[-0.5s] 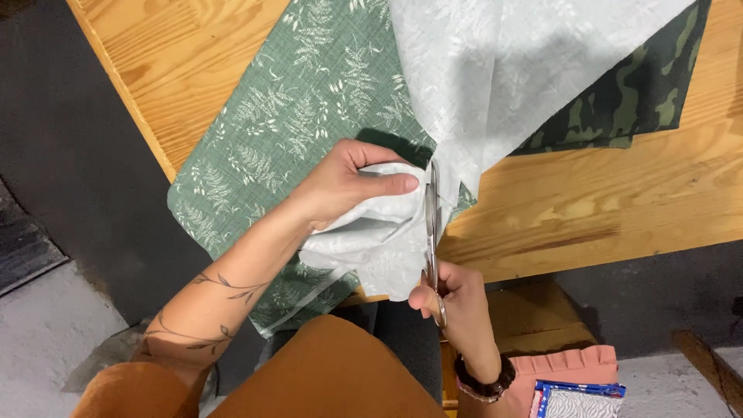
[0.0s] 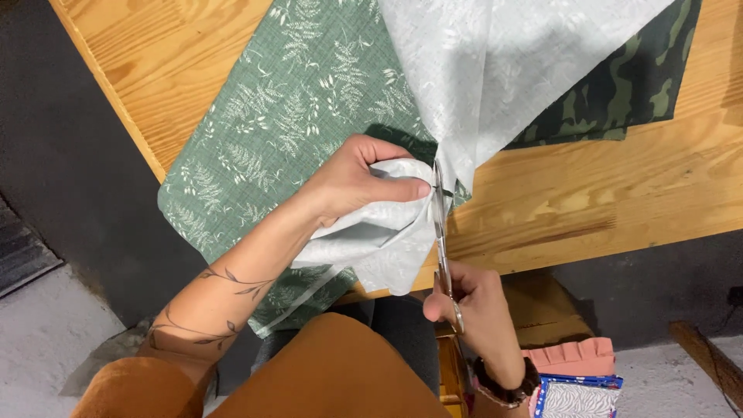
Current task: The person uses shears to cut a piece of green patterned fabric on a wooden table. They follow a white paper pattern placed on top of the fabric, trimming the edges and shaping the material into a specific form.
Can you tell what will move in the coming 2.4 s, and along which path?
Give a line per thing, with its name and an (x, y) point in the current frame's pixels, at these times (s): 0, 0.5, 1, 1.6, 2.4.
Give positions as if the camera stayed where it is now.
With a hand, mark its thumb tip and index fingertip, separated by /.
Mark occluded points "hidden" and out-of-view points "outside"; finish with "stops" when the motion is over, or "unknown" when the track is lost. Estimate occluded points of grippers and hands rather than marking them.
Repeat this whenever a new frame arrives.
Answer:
metal shears: (442, 246) (503, 245) (515, 237) (508, 235) (507, 240)
green fern-print fabric with white reverse side: (404, 128) (438, 116) (450, 112) (458, 111) (462, 113)
left hand: (428, 190)/(421, 188) (504, 195)/(507, 183) (530, 200)/(544, 170) (526, 203)/(542, 168) (529, 204)/(542, 162)
right hand: (418, 301)/(452, 308) (474, 306)/(496, 312) (461, 275)/(527, 295) (461, 277)/(519, 298) (467, 285)/(488, 300)

